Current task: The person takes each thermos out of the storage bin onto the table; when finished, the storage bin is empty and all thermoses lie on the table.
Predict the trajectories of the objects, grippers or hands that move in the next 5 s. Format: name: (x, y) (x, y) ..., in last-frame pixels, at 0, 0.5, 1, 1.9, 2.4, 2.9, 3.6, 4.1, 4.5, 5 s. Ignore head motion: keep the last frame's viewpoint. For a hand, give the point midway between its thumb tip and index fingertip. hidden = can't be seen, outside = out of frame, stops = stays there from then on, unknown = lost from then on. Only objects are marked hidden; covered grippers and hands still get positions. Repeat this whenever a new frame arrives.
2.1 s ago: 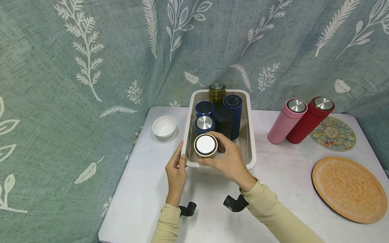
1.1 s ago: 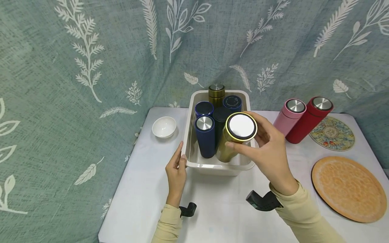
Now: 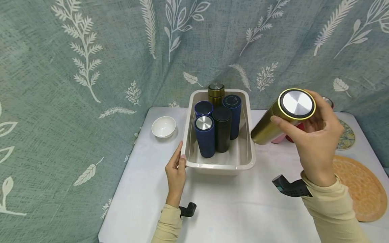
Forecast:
gold thermos with silver lid: (277, 120) (276, 128) (269, 138) (266, 130) (265, 126) (264, 125) (263, 123) stops
right hand: (279, 107) (274, 113) (263, 122) (259, 119) (259, 116) (258, 115) (256, 110) (257, 109) (257, 109) (260, 108)

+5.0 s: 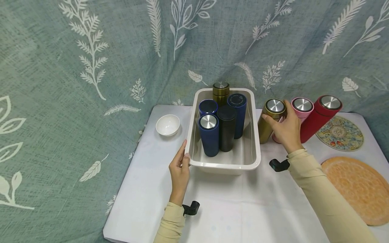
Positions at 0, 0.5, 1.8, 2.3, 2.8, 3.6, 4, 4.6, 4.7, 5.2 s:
right hand: (265, 107) (267, 103) (212, 117) (204, 122) (201, 122) (198, 123) (195, 126) (195, 128) (195, 128) (197, 132)

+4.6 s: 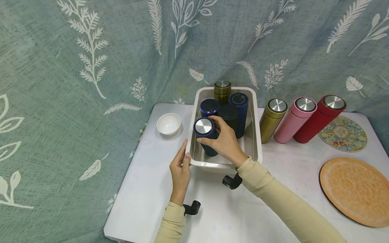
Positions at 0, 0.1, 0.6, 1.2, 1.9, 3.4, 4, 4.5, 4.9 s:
navy thermos with silver lid: (207, 138) (207, 138) (209, 140) (214, 141) (225, 146) (283, 126) (319, 139) (318, 147) (318, 146)
right hand: (196, 128) (196, 128) (198, 132) (204, 135) (216, 137) (294, 108) (326, 115) (319, 126) (321, 128)

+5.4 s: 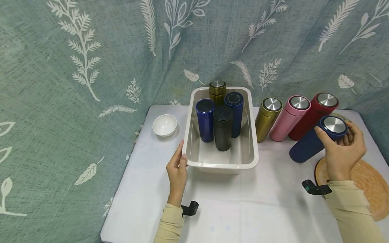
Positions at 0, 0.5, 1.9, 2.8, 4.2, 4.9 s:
right hand: (321, 124) (326, 125) (324, 129) (322, 122) (249, 123) (224, 123)

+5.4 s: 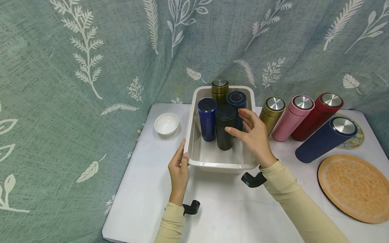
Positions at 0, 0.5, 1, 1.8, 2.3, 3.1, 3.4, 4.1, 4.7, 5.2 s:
black thermos: (226, 128) (226, 128) (226, 128) (225, 128) (225, 128) (226, 130) (227, 130) (228, 131) (231, 135) (233, 137)
right hand: (225, 118) (222, 115) (220, 114) (218, 114) (218, 114) (218, 118) (219, 119) (220, 120) (223, 123) (228, 121)

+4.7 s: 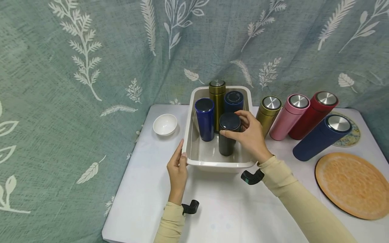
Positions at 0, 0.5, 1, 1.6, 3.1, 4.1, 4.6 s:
black thermos: (229, 134) (230, 136) (240, 130) (257, 131) (297, 130) (295, 146) (292, 143)
right hand: (221, 123) (225, 120) (238, 116) (261, 118) (313, 115) (299, 129) (294, 128)

